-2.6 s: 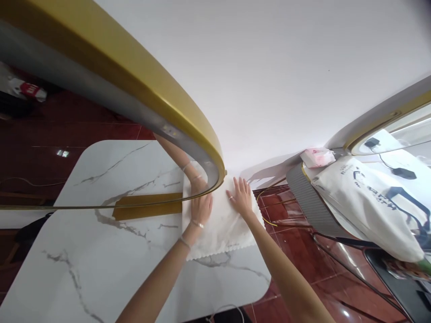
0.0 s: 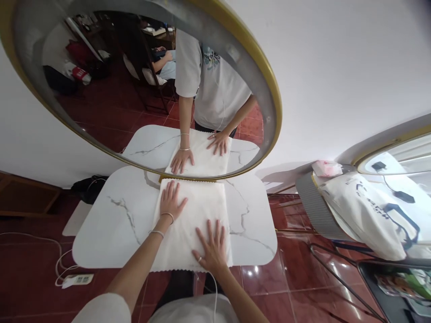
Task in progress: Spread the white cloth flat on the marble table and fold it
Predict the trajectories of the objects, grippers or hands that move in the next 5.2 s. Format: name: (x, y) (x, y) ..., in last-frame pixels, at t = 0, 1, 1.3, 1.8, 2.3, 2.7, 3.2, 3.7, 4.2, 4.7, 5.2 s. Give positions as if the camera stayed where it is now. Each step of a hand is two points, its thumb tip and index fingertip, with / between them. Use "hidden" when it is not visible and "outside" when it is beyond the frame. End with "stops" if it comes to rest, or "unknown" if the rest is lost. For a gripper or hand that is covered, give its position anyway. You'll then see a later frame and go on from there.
white cloth with scalloped edges: (193, 223) (177, 222) (164, 226) (195, 225) (170, 225) (136, 223) (143, 202) (135, 214) (144, 196) (128, 226) (148, 218)
left hand: (187, 197)/(180, 183) (175, 229)/(175, 213) (156, 244)/(155, 226) (189, 224)/(187, 211) (168, 215)/(168, 200) (135, 204)/(137, 195) (143, 174)/(145, 165) unknown
right hand: (197, 249)/(199, 228) (177, 249)/(180, 229) (175, 219)/(179, 204) (204, 203)/(209, 191) (178, 203)/(183, 189) (147, 202)/(151, 187) (151, 180)/(159, 169) (145, 195)/(152, 181) (151, 178)/(156, 171) (124, 242)/(128, 224) (146, 230)/(149, 215)

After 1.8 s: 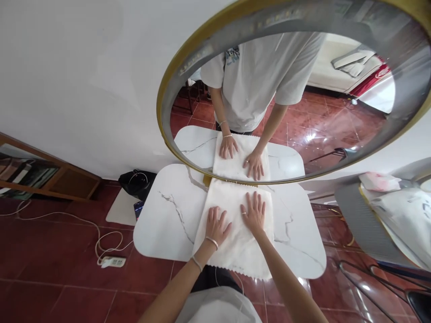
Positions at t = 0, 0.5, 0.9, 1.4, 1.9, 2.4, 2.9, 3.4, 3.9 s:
white cloth with scalloped edges: (236, 226) (214, 223) (182, 218) (184, 197) (179, 209) (185, 192) (174, 219) (192, 214) (170, 211)
left hand: (229, 224)/(227, 211) (209, 213)/(210, 199) (180, 200)/(180, 191) (184, 171)/(185, 163) unknown
right hand: (243, 205)/(249, 193) (219, 202)/(225, 189) (190, 198)/(195, 184) (190, 177)/(197, 167) (187, 192)/(193, 179) (192, 176)/(194, 169) (172, 234)/(175, 217) (190, 225)/(193, 211) (169, 224)/(171, 207)

